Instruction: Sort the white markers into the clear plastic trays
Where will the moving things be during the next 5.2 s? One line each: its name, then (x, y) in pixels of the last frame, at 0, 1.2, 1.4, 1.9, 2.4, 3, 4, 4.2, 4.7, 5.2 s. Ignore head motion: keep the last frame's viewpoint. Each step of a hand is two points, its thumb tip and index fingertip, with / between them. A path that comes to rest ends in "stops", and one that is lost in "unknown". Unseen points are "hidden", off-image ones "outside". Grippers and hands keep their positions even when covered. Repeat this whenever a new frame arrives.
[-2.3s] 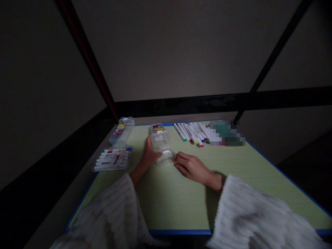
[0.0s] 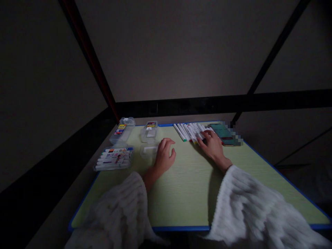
bunch of white markers: (196, 132) (197, 132) (197, 132) (194, 133) (190, 138) (191, 140) stops
white marker with mint cap: (180, 132) (179, 131) (180, 132) (177, 134) (175, 141) (174, 142) (174, 142) (174, 142) (173, 140) (170, 140)
left hand: (172, 150)/(177, 144) (197, 137)/(195, 131) (196, 139)/(194, 132) (194, 142)/(193, 135) (193, 150)/(192, 142) (182, 155)/(182, 144) (176, 157)/(182, 148) (177, 157)/(182, 149) (179, 154)/(179, 151) (175, 150)/(173, 145)
right hand: (198, 138)/(200, 133) (198, 137)/(201, 131) (198, 138)/(201, 132) (196, 140)/(199, 133) (194, 145)/(196, 137) (193, 144)/(196, 137) (194, 146)/(189, 143) (191, 148)/(187, 145) stops

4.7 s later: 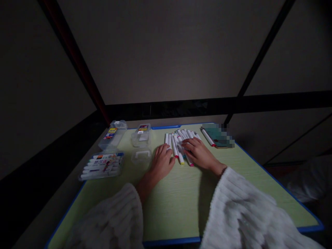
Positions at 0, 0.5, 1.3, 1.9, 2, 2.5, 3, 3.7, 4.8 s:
white marker with teal cap: hidden hidden (181, 138) (192, 134) (189, 135) (173, 148) (171, 147) (169, 146) (169, 145)
left hand: (174, 158)/(174, 155) (169, 153)/(167, 149) (170, 150)/(171, 150) (168, 153)/(167, 142) (167, 154)/(166, 142) (163, 151)/(164, 143) (164, 152)/(166, 144) (175, 160)/(176, 146) (175, 159)/(179, 154)
right hand: (184, 151)/(181, 148) (184, 151)/(180, 148) (186, 141)/(184, 138) (195, 136)/(193, 132) (192, 137)/(191, 132) (178, 152)/(170, 148) (179, 154)/(169, 149) (184, 150)/(176, 146) (195, 148)/(186, 145)

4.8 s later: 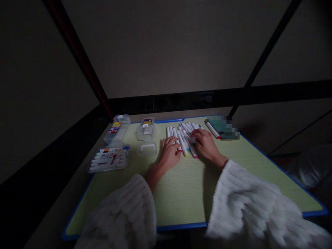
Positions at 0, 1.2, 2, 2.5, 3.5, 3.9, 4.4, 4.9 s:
left hand: (178, 152)/(182, 147) (183, 154)/(183, 145) (186, 159)/(189, 148) (178, 150)/(181, 144) (173, 146)/(176, 143) (170, 143)/(174, 141) (169, 142)/(172, 139) (168, 141)/(170, 136)
right hand: (197, 141)/(189, 138) (192, 146)/(186, 142) (196, 142)/(189, 136) (195, 147)/(188, 140) (195, 144)/(187, 142) (190, 146)/(187, 147) (192, 144)/(186, 144) (191, 143)/(184, 140)

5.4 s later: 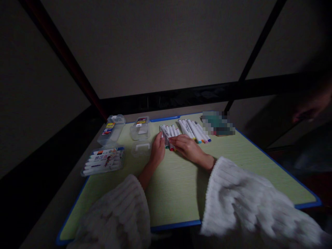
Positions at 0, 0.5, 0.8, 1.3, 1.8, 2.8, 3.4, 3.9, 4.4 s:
white marker with green cap: (165, 135) (162, 137) (161, 136) (161, 136) (161, 136) (158, 137) stops
left hand: (163, 138)/(164, 132) (160, 136)/(163, 132) (160, 135)/(163, 132) (165, 140)/(164, 133) (166, 144)/(165, 136) (161, 144)/(161, 136) (161, 144)/(162, 136) (178, 154)/(179, 146) (184, 164)/(187, 156)
right hand: (174, 146)/(168, 144) (171, 147)/(164, 145) (171, 149)/(161, 146) (174, 147)/(168, 146) (178, 144)/(174, 144) (195, 133)/(188, 131) (192, 142)/(189, 132) (190, 146)/(192, 135) (186, 143)/(187, 137)

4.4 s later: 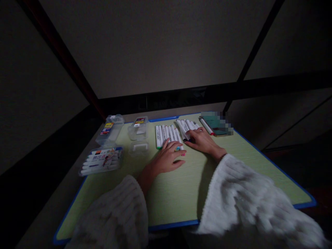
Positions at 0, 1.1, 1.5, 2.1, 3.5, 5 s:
white marker with dark blue cap: (181, 130) (177, 133) (177, 132) (179, 133) (177, 137) (177, 137)
left hand: (184, 163)/(186, 155) (182, 159)/(183, 147) (182, 158)/(183, 145) (182, 157)/(182, 144) (177, 155)/(177, 141) (173, 151)/(175, 144)
right hand: (186, 142)/(186, 136) (184, 140)/(185, 141) (183, 141)/(184, 142) (182, 141)/(184, 141) (207, 125)/(207, 127) (191, 139)/(197, 140)

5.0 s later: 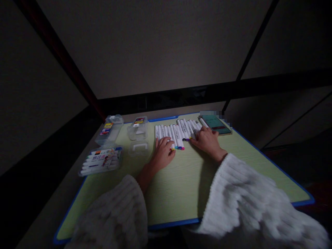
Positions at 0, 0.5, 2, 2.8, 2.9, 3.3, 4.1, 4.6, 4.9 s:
white marker with light blue cap: (193, 130) (194, 128) (182, 130) (177, 136) (177, 136) (175, 137) (173, 139) stops
right hand: (191, 139)/(197, 140) (198, 132)/(201, 134) (188, 135)/(188, 134) (182, 141)/(180, 140) (181, 142)/(180, 141) (181, 143)/(178, 143) (178, 148)/(173, 148) stops

